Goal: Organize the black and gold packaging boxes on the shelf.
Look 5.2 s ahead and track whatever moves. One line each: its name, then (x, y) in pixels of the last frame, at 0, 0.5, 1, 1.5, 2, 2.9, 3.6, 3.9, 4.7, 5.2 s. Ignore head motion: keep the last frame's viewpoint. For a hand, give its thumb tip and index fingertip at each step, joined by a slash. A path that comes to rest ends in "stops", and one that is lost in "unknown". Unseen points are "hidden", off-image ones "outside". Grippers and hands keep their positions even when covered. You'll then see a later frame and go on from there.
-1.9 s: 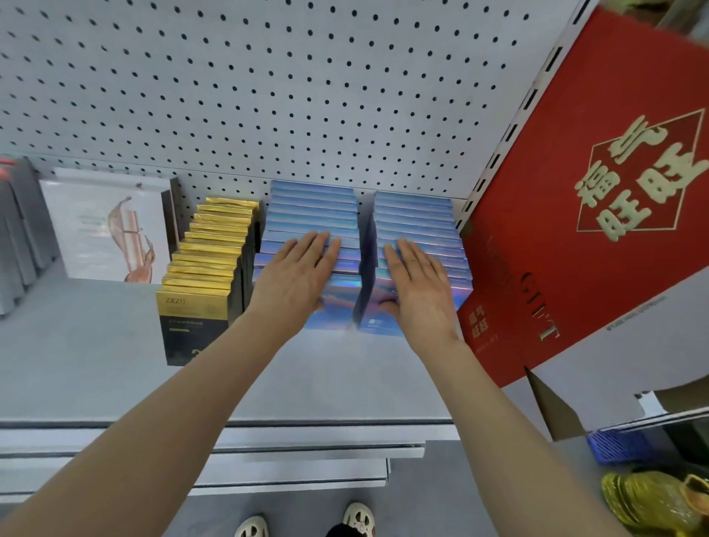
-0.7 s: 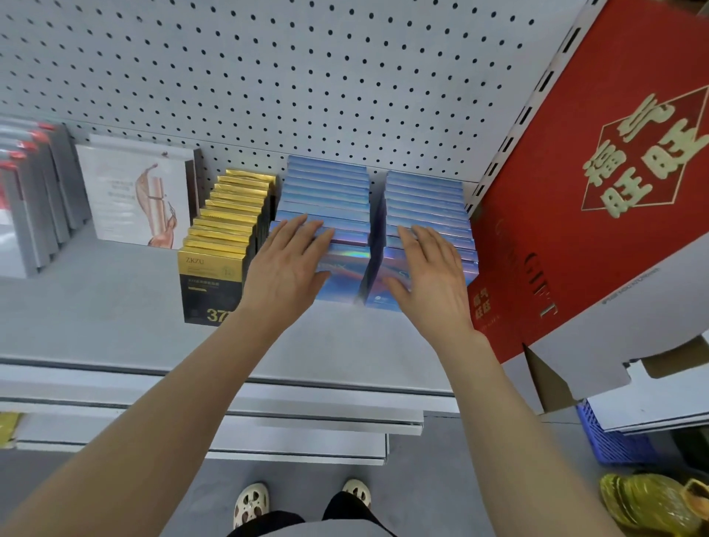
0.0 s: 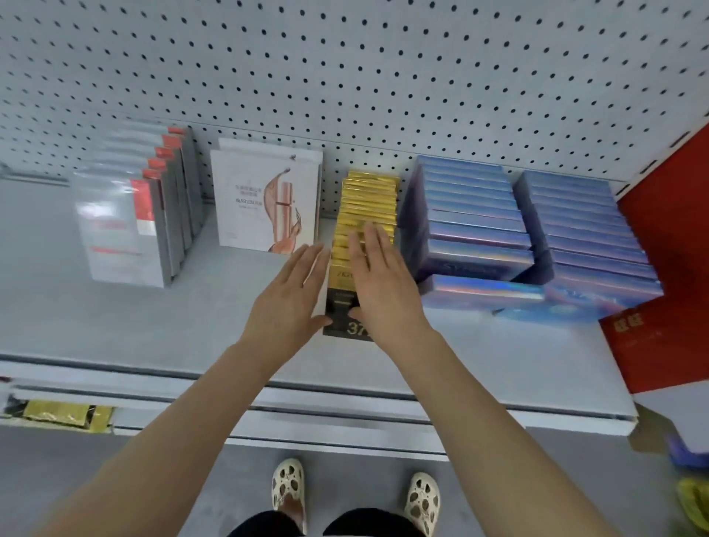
row of black and gold boxes: (360, 246) (360, 235) (362, 216) (366, 229) (363, 229) (356, 221) (352, 226) (355, 223) (359, 231) (359, 231)
left hand: (328, 324)/(322, 252) (340, 313)/(347, 240) (353, 277)/(334, 202) (361, 274)/(340, 199) (362, 272)/(340, 201) (355, 271)/(330, 203) (347, 267)/(333, 203) (341, 278)/(332, 207) (348, 265)/(342, 203) (347, 266)/(342, 206)
right hand: (353, 293)/(353, 224) (363, 299)/(361, 233) (355, 276)/(356, 228) (363, 183)/(388, 167) (360, 183)/(376, 166) (354, 223)/(377, 194) (345, 204)/(371, 179) (369, 278)/(359, 209) (347, 188)/(352, 173) (351, 186)/(352, 171)

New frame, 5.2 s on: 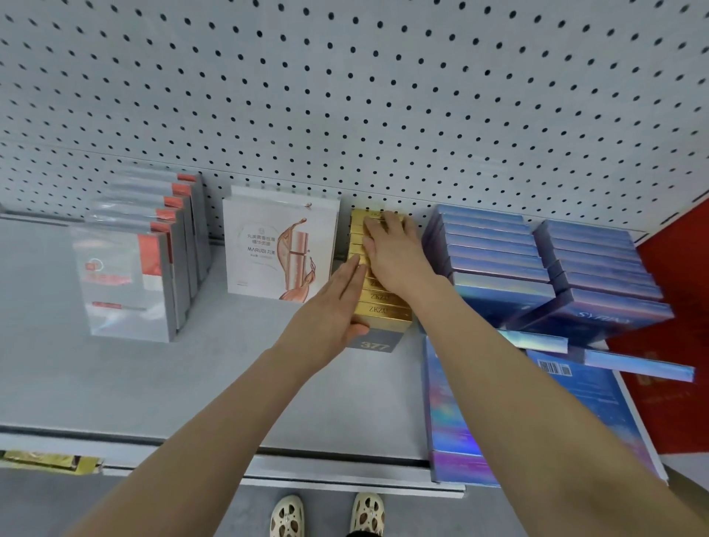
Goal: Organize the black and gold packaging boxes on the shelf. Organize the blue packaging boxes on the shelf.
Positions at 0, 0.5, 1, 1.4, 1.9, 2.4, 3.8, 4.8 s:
bunch of shiny blue boxes: (460, 407) (460, 407) (479, 402) (504, 349) (494, 317) (492, 312) (497, 316) (497, 316)
bunch of shiny blue boxes: (596, 404) (596, 404) (596, 404) (596, 404) (596, 404) (596, 404) (561, 400) (575, 331)
left hand: (367, 324)/(363, 261) (412, 364)/(426, 335) (445, 497)/(466, 425) (470, 367)/(472, 329) (470, 336)/(485, 275) (461, 335)/(474, 282) (547, 500)/(559, 438) (557, 361)/(584, 312)
right hand: (369, 236)/(369, 219) (499, 330)/(505, 294) (505, 501)/(497, 423) (542, 371)/(539, 331) (504, 340)/(517, 276) (500, 339)/(515, 278) (596, 510)/(584, 425) (620, 370)/(633, 307)

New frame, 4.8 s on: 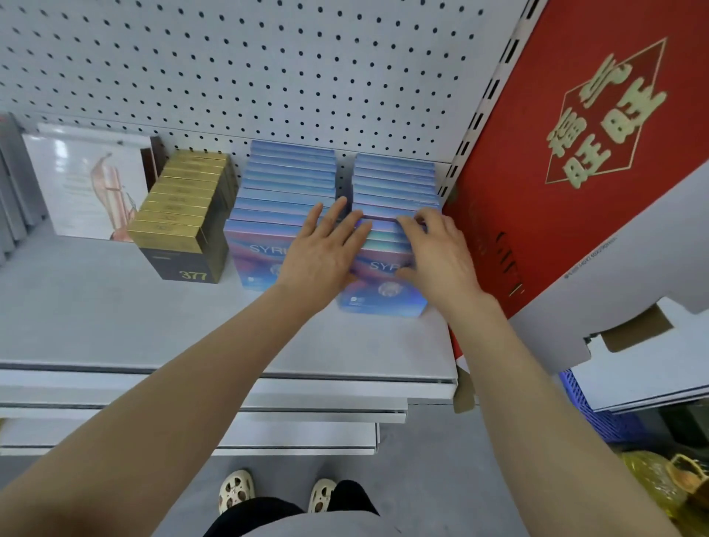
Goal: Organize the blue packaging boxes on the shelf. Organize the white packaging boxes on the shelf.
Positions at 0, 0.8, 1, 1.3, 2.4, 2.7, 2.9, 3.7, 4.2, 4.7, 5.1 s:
bunch of shiny blue boxes: (388, 255) (388, 253) (388, 248) (388, 247) (407, 213) stops
white boxes with serum picture: (93, 184) (93, 184) (93, 184) (93, 184) (93, 184) (93, 184) (93, 184) (94, 178) (103, 166) (97, 165) (112, 164)
row of white boxes with red corners: (16, 188) (16, 188) (16, 188) (16, 188) (16, 188) (16, 188) (16, 188) (16, 188) (16, 188) (16, 188) outside
left hand: (346, 272)/(357, 222) (352, 273)/(361, 211) (354, 266)/(362, 209) (351, 270)/(362, 212) (248, 253)/(233, 214) (74, 261)/(42, 211) (27, 248)/(9, 191) (45, 189)/(44, 137) (50, 182)/(49, 123) (41, 168)/(43, 124) outside
right hand: (395, 275)/(403, 217) (385, 287)/(398, 220) (388, 279)/(397, 218) (385, 277)/(397, 211) (294, 255)/(319, 205) (147, 232)/(156, 175) (96, 200)/(86, 132) (122, 203)/(108, 138) (121, 184)/(104, 124) (108, 163)/(101, 118) outside

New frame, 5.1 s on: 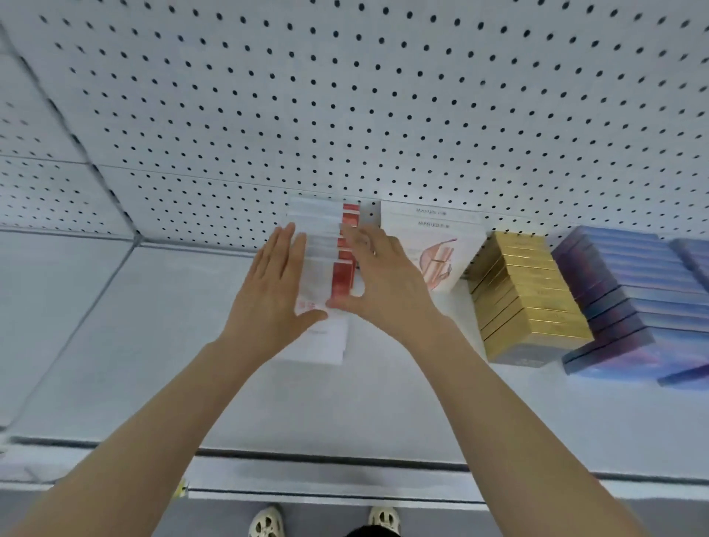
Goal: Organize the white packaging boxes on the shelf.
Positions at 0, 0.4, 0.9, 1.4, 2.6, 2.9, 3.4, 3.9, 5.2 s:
row of white boxes with red corners: (321, 277) (324, 271) (325, 252) (325, 252) (324, 248) stops
left hand: (322, 312)/(296, 236) (280, 311)/(288, 252) (302, 271)/(280, 195) (305, 265)/(289, 197) (293, 262)/(296, 208) (292, 264)/(295, 208) (286, 282)/(294, 218) (283, 269)/(298, 216) (287, 293)/(271, 246)
right hand: (328, 300)/(346, 223) (330, 316)/(326, 244) (310, 273)/(339, 196) (313, 267)/(333, 197) (324, 263)/(328, 208) (329, 272)/(329, 206) (331, 290)/(332, 219) (333, 285)/(330, 226) (318, 280)/(342, 216)

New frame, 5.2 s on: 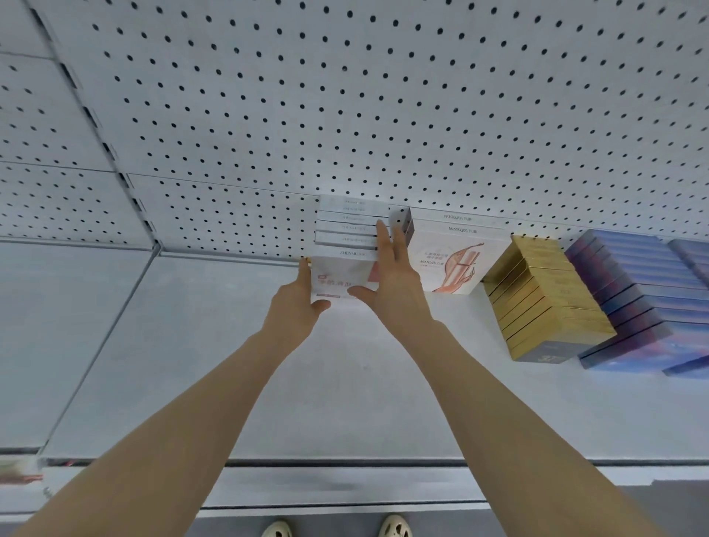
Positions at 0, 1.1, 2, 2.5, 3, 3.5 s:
left hand: (322, 299)/(304, 253) (332, 298)/(307, 239) (332, 297)/(308, 236) (321, 280)/(296, 241) (346, 271)/(315, 222) (345, 285)/(338, 226)
right hand: (355, 286)/(380, 223) (350, 287)/(360, 222) (355, 291)/(366, 228) (363, 272)/(382, 218) (342, 257)/(381, 207) (343, 267)/(386, 212)

